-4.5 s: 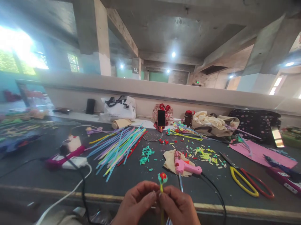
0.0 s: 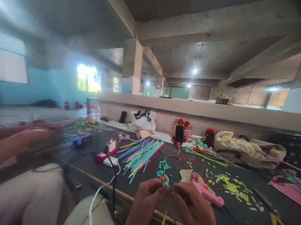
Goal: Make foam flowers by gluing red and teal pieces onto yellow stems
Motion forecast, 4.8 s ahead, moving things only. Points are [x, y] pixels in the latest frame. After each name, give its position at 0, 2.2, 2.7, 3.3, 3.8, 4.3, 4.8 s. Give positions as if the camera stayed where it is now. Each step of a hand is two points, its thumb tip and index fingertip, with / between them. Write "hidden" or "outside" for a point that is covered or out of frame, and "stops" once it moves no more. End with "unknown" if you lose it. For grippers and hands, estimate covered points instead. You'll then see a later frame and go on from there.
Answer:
yellow stem with red and teal flower: [166, 195] [145, 189] [127, 170] [141, 188] [145, 192] [145, 191] [158, 178]
left hand: [171, 187]/[172, 194] [141, 166]/[140, 170] [129, 136]/[131, 138] [151, 159]/[151, 163] [156, 166]/[156, 170] [158, 168]/[160, 174] [165, 177]/[161, 184]

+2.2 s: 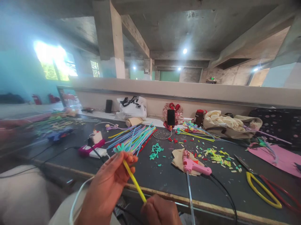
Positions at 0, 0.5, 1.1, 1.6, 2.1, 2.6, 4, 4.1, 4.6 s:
yellow stem with red and teal flower: [133, 178] [109, 162] [131, 175] [135, 178] [136, 177] [149, 162] [148, 170] [149, 170] [147, 168]
left hand: [126, 155]/[125, 159] [107, 123]/[108, 126] [140, 145]/[140, 149] [146, 151]/[147, 155] [148, 153]/[151, 158] [156, 160]/[153, 167] [156, 159]/[157, 166] [156, 158]/[157, 164] [151, 158]/[153, 162]

